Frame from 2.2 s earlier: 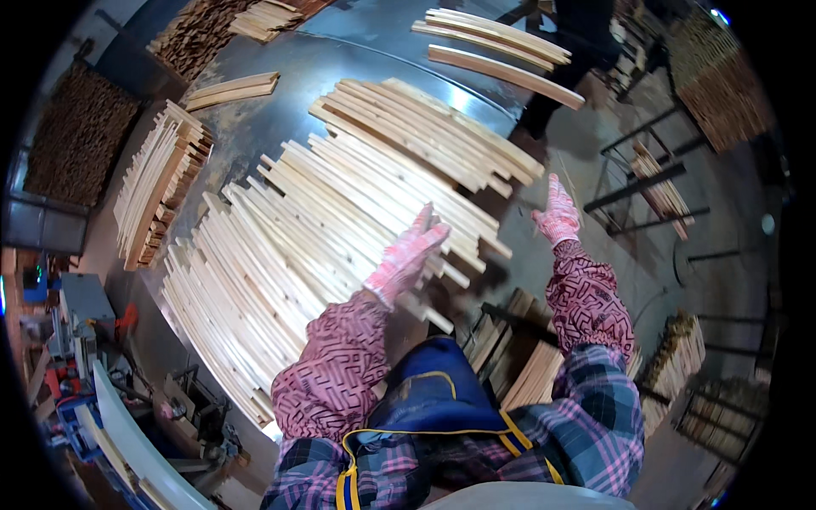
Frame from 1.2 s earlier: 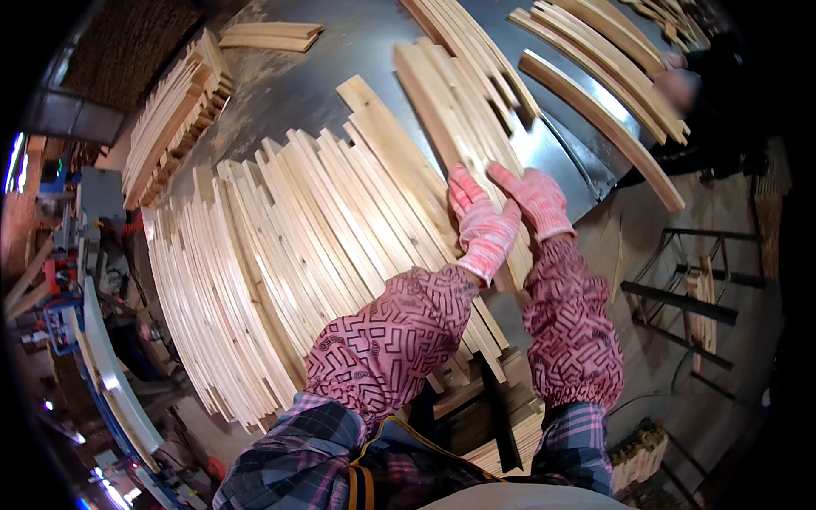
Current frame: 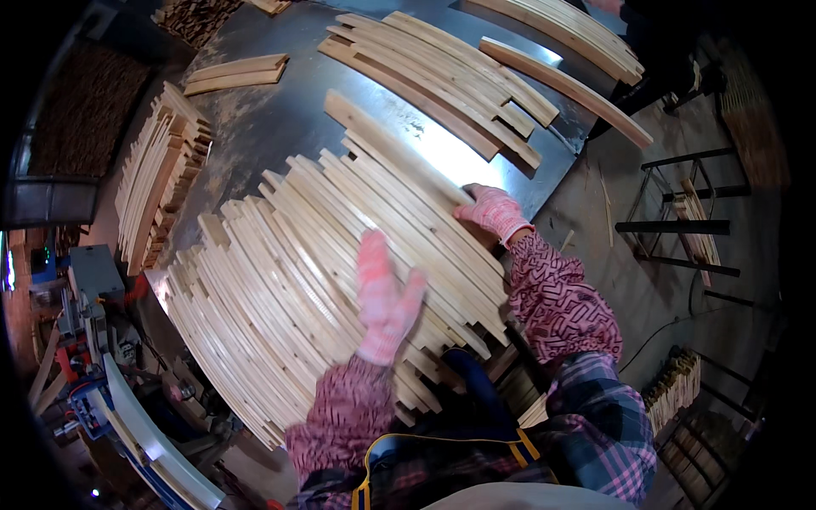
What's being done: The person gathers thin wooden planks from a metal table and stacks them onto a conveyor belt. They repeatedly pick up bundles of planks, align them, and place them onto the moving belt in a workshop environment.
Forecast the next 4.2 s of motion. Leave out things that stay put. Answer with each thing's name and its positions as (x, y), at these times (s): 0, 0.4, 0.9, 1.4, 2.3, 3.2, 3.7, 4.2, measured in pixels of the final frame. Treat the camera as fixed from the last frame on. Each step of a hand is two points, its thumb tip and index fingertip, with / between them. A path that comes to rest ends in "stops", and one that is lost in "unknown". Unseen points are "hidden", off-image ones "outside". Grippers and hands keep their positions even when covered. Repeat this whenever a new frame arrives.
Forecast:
wide wooden plank: (405, 158) (412, 132) (436, 111) (425, 104) hidden hidden hidden hidden
bundle of uneven wooden planks: (440, 79) (452, 74) (449, 80) (450, 94) (366, 272) (389, 283) (345, 317) hidden
left hand: (419, 274)/(375, 235) (441, 140)/(401, 137) (439, 126)/(445, 111) (468, 106)/(419, 115) (404, 323)/(349, 299) (414, 294)/(391, 249) (347, 369)/(305, 333) (397, 449)/(389, 416)
right hand: (458, 209)/(470, 189) (502, 109)/(514, 96) (499, 115)/(504, 107) (481, 100)/(484, 109) (426, 314)/(427, 271) (461, 315)/(459, 296) (408, 310)/(431, 269) (366, 425)/(392, 383)

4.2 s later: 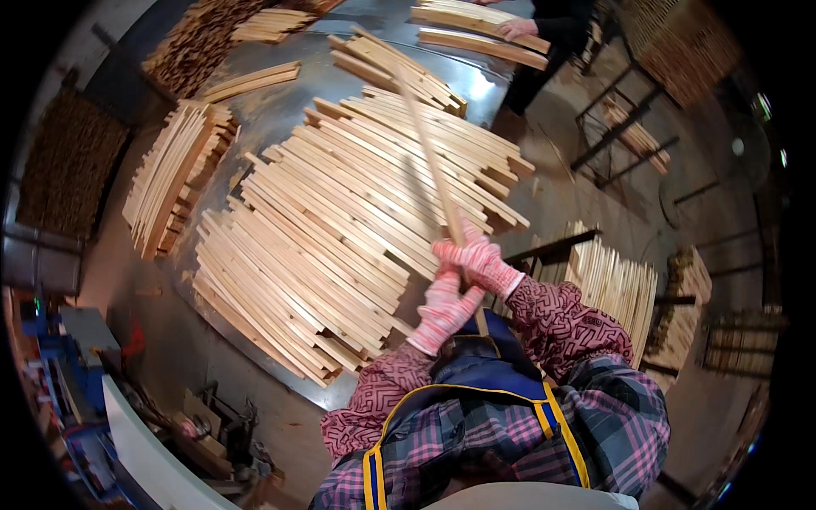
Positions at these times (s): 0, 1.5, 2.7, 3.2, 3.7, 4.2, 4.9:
small bundle of wooden planks: (399, 70) (409, 92) (421, 136) (416, 148) hidden hidden hidden
wide knotty wooden plank: hidden hidden hidden (438, 139) (423, 127) (530, 177) (580, 325)
left hand: (476, 291)/(455, 250) (428, 90)/(394, 92) (474, 173)/(454, 178) (499, 135)/(440, 130) (470, 144)/(406, 138) (531, 265)/(504, 203) (508, 387)/(510, 358)
right hand: (441, 242)/(449, 206) (440, 88)/(450, 91) (468, 164)/(472, 151) (475, 147)/(475, 149) (461, 165)/(458, 152) (539, 179)/(524, 166) (574, 346)/(580, 346)

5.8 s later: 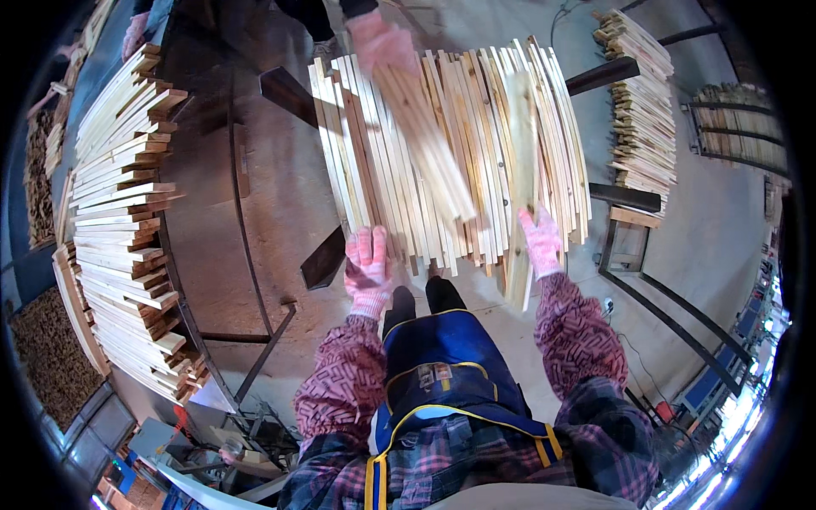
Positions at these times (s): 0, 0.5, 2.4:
large batch of thin wooden planks: (440, 156) (428, 158) (443, 236)
left hand: (384, 262)/(379, 231) (350, 264)/(344, 258) (356, 294)/(365, 292)
right hand: (520, 212)/(536, 203) (384, 199)/(409, 175) (538, 247)/(534, 240)

